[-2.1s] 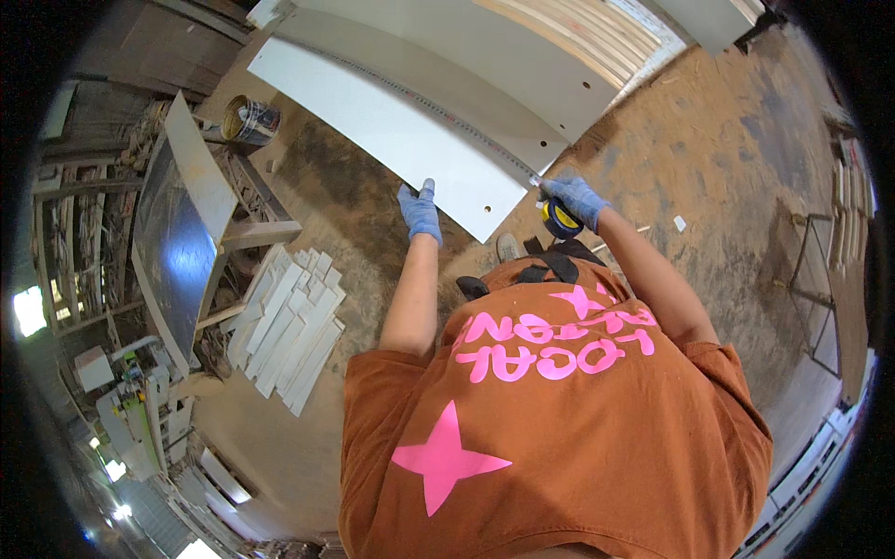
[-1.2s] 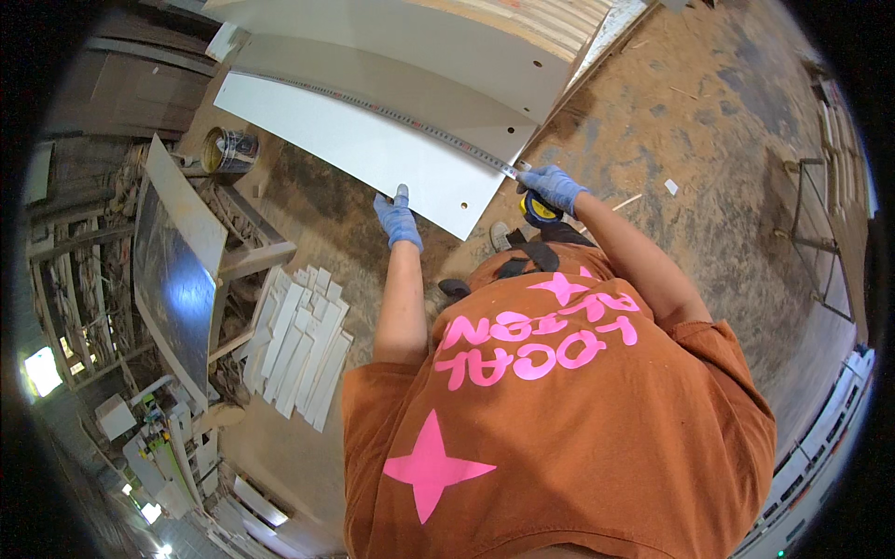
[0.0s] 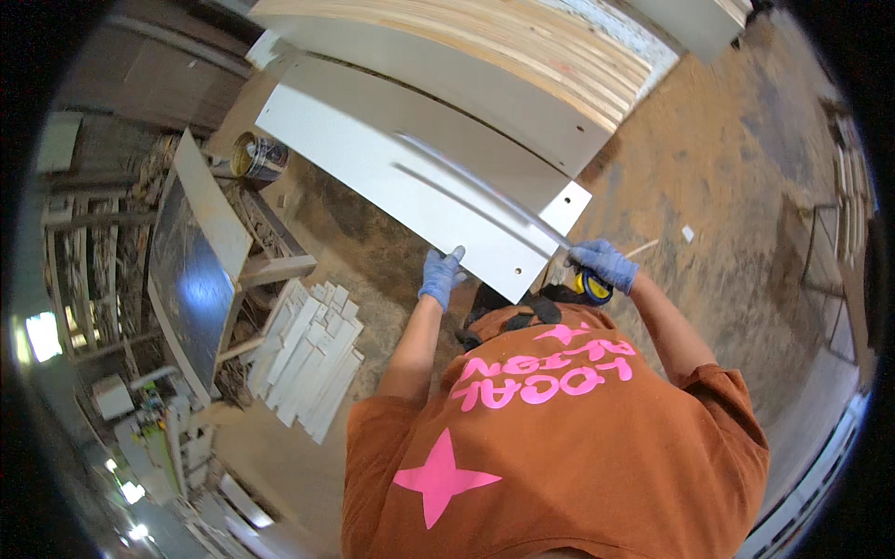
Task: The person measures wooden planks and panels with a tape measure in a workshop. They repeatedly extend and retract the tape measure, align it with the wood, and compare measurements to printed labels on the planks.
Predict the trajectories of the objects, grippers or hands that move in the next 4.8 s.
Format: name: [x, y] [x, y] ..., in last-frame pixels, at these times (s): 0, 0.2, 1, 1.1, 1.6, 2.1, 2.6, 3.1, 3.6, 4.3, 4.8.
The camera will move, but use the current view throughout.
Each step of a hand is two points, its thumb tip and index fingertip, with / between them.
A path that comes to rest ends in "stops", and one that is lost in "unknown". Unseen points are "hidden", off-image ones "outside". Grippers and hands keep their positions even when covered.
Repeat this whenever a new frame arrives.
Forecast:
yellow and black tape measure: [592, 285] [583, 313] [455, 323] [455, 322] [452, 317] [453, 318] [458, 324] [466, 335] [558, 376] [652, 356] [703, 247]
long white panel with drilled holes: [420, 175] [419, 165] [435, 182] [438, 181] [439, 181] [439, 179] [426, 170] [423, 160] [429, 160] [431, 144] [431, 144]
left hand: [460, 245]/[451, 246] [467, 252]/[462, 247] [461, 245]/[461, 253] [461, 244]/[459, 250] [461, 242]/[457, 249] [462, 241]/[457, 248] [460, 234]/[458, 247] [461, 223]/[460, 246] [451, 221]/[453, 231] [618, 234]/[622, 210] [688, 161]/[692, 145]
right hand: [572, 253]/[570, 266] [576, 273]/[571, 290] [486, 306]/[471, 305] [483, 306]/[471, 305] [481, 306]/[472, 303] [478, 306]/[471, 302] [489, 302]/[476, 302] [497, 316]/[486, 312] [592, 362]/[580, 358] [672, 332]/[659, 334] [716, 214]/[701, 223]

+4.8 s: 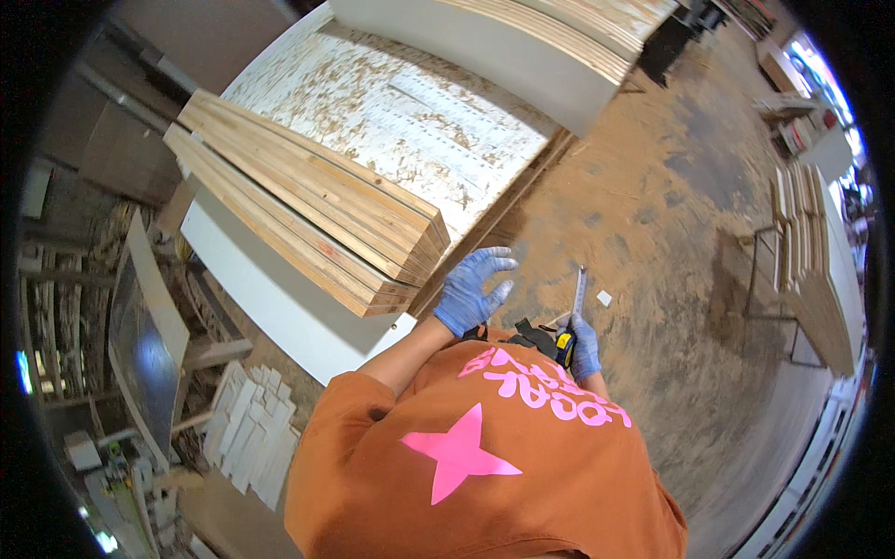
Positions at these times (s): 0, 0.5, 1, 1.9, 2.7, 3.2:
yellow and black tape measure: [564, 347] [595, 223] [550, 156] [494, 105] [501, 103] [501, 103]
left hand: [506, 284]/[511, 265] [484, 208]/[477, 194] [382, 228]/[350, 209] [331, 173]/[301, 157] stops
right hand: [578, 312]/[561, 322] [576, 207]/[565, 212] [521, 153]/[515, 157] [485, 124]/[479, 114] [490, 164]/[478, 141] [484, 158]/[475, 139]

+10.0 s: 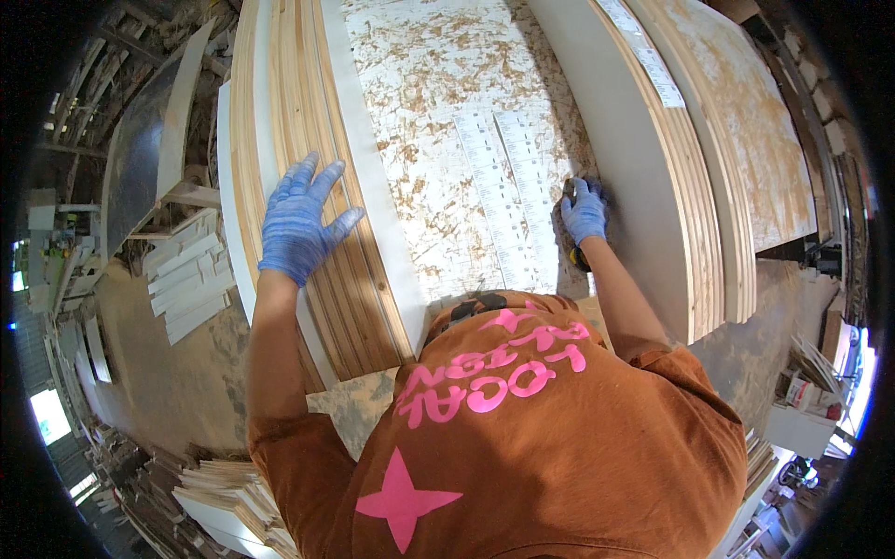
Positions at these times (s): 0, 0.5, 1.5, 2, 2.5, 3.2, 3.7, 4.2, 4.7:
strip of printed white labels: [645, 52] [645, 52] [648, 24] [638, 22] [633, 22] [624, 22] [486, 73] [393, 159] [411, 191]
left hand: [359, 210]/[336, 163] [355, 212]/[333, 164] [361, 211]/[338, 166] [360, 211]/[337, 166] [360, 211]/[336, 166] [360, 210]/[339, 162] [392, 165]/[388, 131] [405, 134]/[427, 115] [405, 136]/[439, 114]
right hand: [568, 199]/[578, 180] [565, 200]/[575, 181] [612, 62]/[633, 41] [622, 73]/[641, 60] [627, 79]/[647, 63] [638, 77]/[639, 68] [495, 156]/[474, 138] [449, 254]/[440, 228] [464, 222]/[451, 211]

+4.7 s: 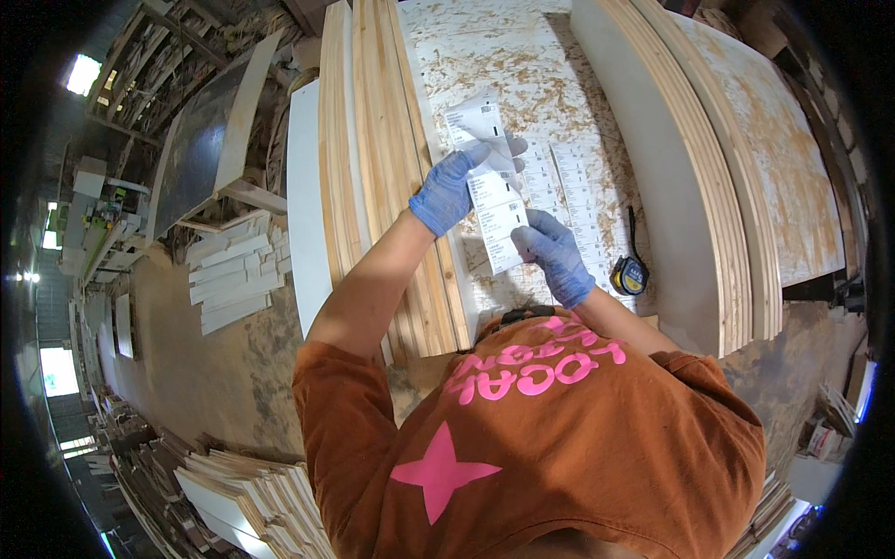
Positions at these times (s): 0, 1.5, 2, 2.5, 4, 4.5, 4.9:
yellow and black tape measure: [629, 275] [629, 275] [629, 275] [629, 275] [624, 261] [624, 266] [610, 231]
strip of printed white labels: [491, 184] [485, 153] [482, 151] stops
left hand: [482, 146]/[506, 134] [478, 142]/[475, 113] [478, 143]/[473, 113] unknown
right hand: [524, 227]/[511, 220] [526, 245]/[520, 244] [524, 245]/[520, 246] [523, 246]/[520, 248] [602, 259]/[616, 235] [617, 271]/[629, 247] [632, 212]/[611, 191]

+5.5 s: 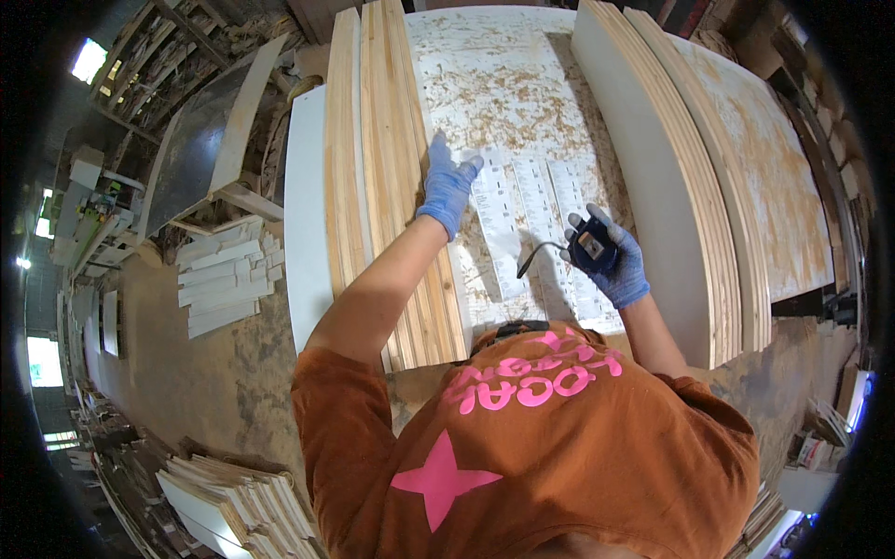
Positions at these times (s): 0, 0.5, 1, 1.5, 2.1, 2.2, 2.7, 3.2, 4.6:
yellow and black tape measure: [592, 247] [576, 231] [547, 249] [590, 301] [776, 220] [766, 179] [544, 67] [552, 60] [577, 52]
left hand: [481, 159]/[446, 131] [541, 221]/[543, 210] [541, 236]/[530, 226] [398, 92]/[391, 74] [360, 166]/[340, 142] [350, 184]/[325, 155] [366, 240]/[333, 199] [366, 235]/[335, 200] [409, 167]/[394, 163]
right hand: [616, 226]/[591, 207] [591, 231]/[573, 187] [534, 262]/[541, 198] [557, 308]/[553, 297] [763, 194]/[760, 183] [745, 157]/[749, 156] [535, 81]/[540, 73] [424, 68]/[424, 61] [677, 81]/[633, 67]

